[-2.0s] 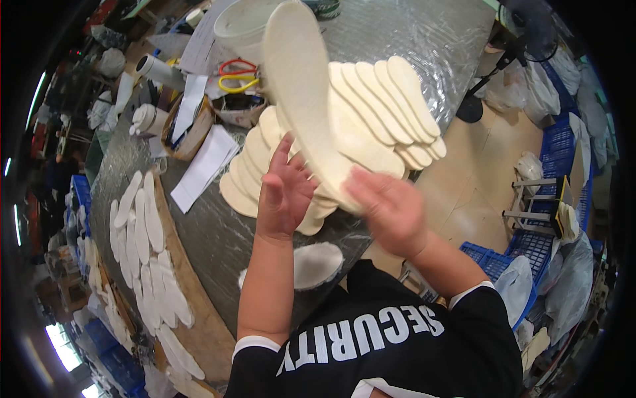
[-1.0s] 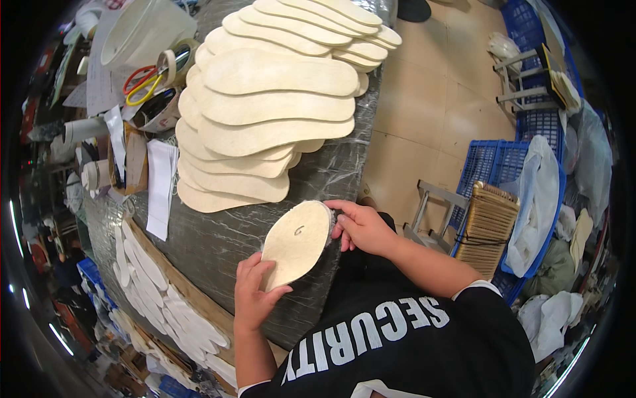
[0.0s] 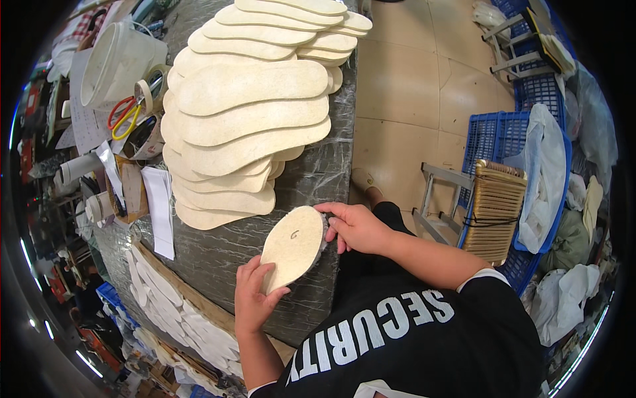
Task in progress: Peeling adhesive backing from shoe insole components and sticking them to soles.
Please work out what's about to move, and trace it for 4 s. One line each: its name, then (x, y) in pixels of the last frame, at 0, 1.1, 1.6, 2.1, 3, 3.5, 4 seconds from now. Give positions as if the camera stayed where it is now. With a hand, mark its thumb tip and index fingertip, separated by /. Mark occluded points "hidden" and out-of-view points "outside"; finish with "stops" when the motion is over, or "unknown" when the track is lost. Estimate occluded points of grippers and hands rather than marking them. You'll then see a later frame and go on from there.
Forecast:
cream foam sole marked 6: (292, 247) (293, 245) (292, 240) (290, 241) (294, 261) (295, 269) (298, 247)
white fleece insole liner: (322, 239) (322, 243) (320, 247) (322, 248) (258, 249) (246, 264) (231, 291)
left hand: (291, 293)/(270, 267) (287, 286)/(273, 263) (283, 283)/(272, 261) (284, 281)/(273, 260) (311, 296)/(285, 265) (275, 294)/(266, 288) (271, 300)/(266, 296)
right hand: (331, 222)/(315, 213) (327, 231)/(319, 215) (322, 240)/(323, 243) (326, 238)/(327, 245) (331, 264)/(285, 246) (339, 261)/(298, 241) (284, 287)/(274, 282)

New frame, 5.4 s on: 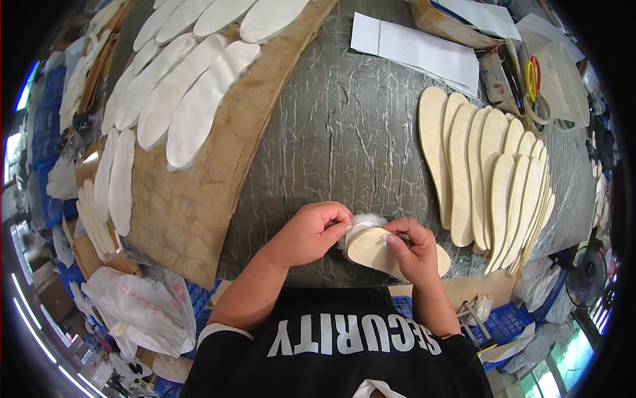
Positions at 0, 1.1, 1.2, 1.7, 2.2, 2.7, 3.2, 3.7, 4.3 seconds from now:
cream foam sole marked 6: (383, 251) (384, 260) (383, 261) (367, 260) (360, 267) (351, 260) (340, 246) (365, 269) (357, 274)
white fleece insole liner: (366, 221) (367, 232) (369, 232) (358, 241) (345, 252) (344, 239) (340, 233) (362, 254) (352, 254)
left hand: (345, 227)/(349, 229) (351, 246)/(352, 244) (353, 255)/(354, 249) (319, 254)/(318, 246) (316, 256)/(319, 247) (339, 251)/(335, 215) (350, 257)/(348, 214) (344, 246)/(340, 213) (331, 240)/(328, 212)
right hand: (383, 239)/(383, 231) (381, 244)/(384, 236) (379, 244)/(383, 238) (378, 258)/(389, 230) (358, 260)/(356, 251) (354, 243)/(351, 243) (346, 240)/(349, 244) (357, 228)/(345, 235) (352, 255)/(351, 257)

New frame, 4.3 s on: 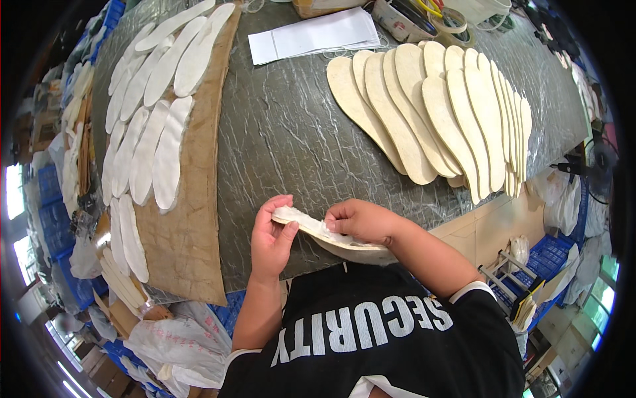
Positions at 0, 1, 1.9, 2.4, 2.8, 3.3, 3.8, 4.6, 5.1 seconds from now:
cream foam sole marked 6: (333, 247) (322, 237) (325, 227) (322, 223) (327, 220) (311, 211) (281, 203) (311, 180) (337, 231)
white fleece insole liner: (323, 231) (324, 221) (333, 218) (331, 217) (337, 214) (323, 203) (288, 193) (306, 197) (335, 239)
left hand: (295, 223)/(286, 201) (319, 225)/(303, 193) (332, 227)/(315, 191) (322, 219)/(302, 190) (335, 240)/(311, 201) (303, 212)/(312, 193) (269, 208)/(267, 190) (292, 214)/(279, 198) (304, 236)/(298, 209)
right hand: (324, 232)/(327, 235) (333, 208)/(330, 220) (333, 225)/(330, 234) (333, 237)/(336, 243) (337, 230)/(332, 237) (326, 235)/(324, 239) (315, 264)/(313, 232) (343, 232)/(329, 177) (373, 265)/(329, 218)

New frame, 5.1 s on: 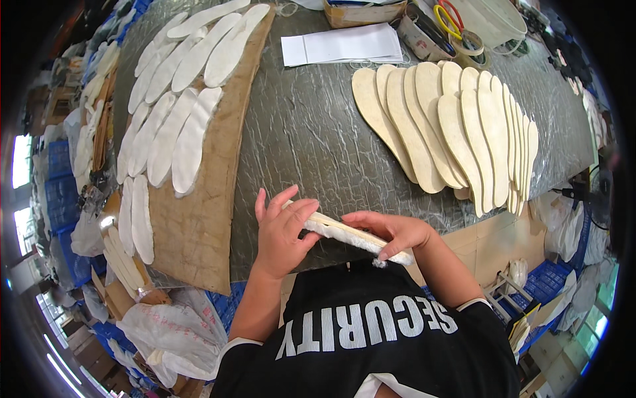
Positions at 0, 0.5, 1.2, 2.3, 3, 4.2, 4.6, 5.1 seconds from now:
cream foam sole marked 6: (348, 230) (356, 241) (338, 244) (331, 238) (330, 237) (328, 245) (328, 249) (320, 256)
white fleece insole liner: (346, 238) (354, 249) (332, 254) (342, 257) (341, 256) (337, 253) (331, 257) (324, 266)
left hand: (316, 233)/(315, 205) (322, 246)/(320, 234) (315, 258)/(299, 235) (310, 253)/(314, 248) (312, 245)/(316, 240) (315, 256)/(305, 237) (309, 256)/(308, 244) (317, 263)/(300, 241)
right hand: (380, 265)/(341, 218) (384, 274)/(343, 237) (357, 252)/(356, 248) (345, 250)/(352, 243) (345, 251)/(349, 244) (341, 251)/(343, 249) (339, 257)/(335, 249) (338, 261)/(330, 253)

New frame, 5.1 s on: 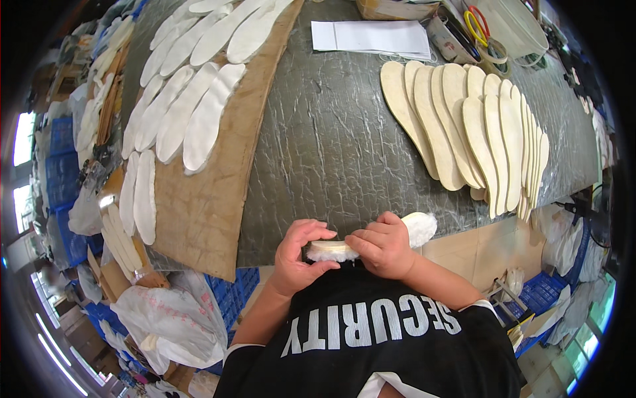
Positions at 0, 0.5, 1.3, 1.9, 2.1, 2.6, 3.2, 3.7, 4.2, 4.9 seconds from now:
white fleece insole liner: (346, 255) (335, 213) (333, 224) (109, 227) (118, 236) stops
cream foam sole marked 6: (496, 149) (496, 149) (496, 149) (496, 149) (496, 149) (496, 149) (496, 149) (496, 149) (496, 149) (527, 163)
white fleece insole liner: (145, 197) (145, 197) (145, 197) (145, 197) (152, 194) (211, 219) (221, 214) (289, 210) (304, 200) (304, 200)
left hand: (336, 252)/(322, 227) (311, 215)/(292, 189) (304, 231)/(295, 220) (127, 241)/(124, 239) (154, 215)/(153, 216) (244, 234)/(249, 232) (270, 203)/(263, 185) (348, 176)/(343, 170) (487, 232)/(491, 228) (436, 242)/(431, 236)
right hand: (357, 251)/(350, 242) (344, 239)/(340, 201) (418, 194)/(413, 193) (363, 185)/(362, 192) (373, 196)/(373, 198) outside unknown

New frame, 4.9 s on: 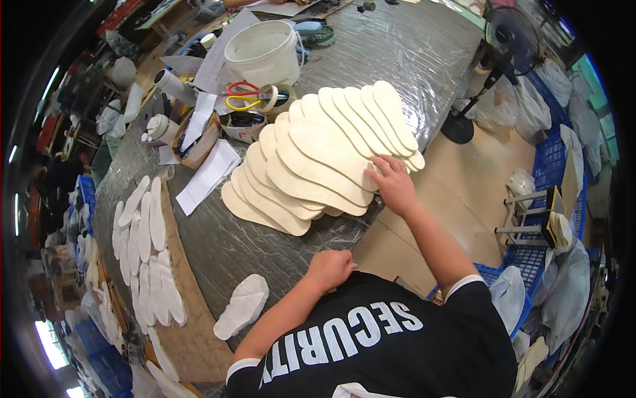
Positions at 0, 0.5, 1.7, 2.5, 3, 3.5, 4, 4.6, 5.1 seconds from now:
cream foam sole marked 6: (333, 151) (294, 138) (249, 305) stops
white fleece insole liner: (241, 306) (241, 306) (269, 300) (268, 306) (267, 307) (267, 308) (265, 310) (258, 314) (258, 315)
left hand: (353, 264)/(346, 263) (335, 261)/(336, 246) (249, 336)/(232, 310) (249, 335)/(233, 308) (248, 333)/(234, 305) (245, 333)/(234, 305) (242, 332)/(234, 304) stops
right hand: (380, 181)/(373, 169) (348, 162)/(333, 153) (274, 291)/(273, 289) (272, 292)/(271, 291) (273, 292)/(271, 290) (277, 323)/(267, 316) (276, 321)/(269, 313) (267, 300)/(265, 301) (266, 293)/(265, 293)

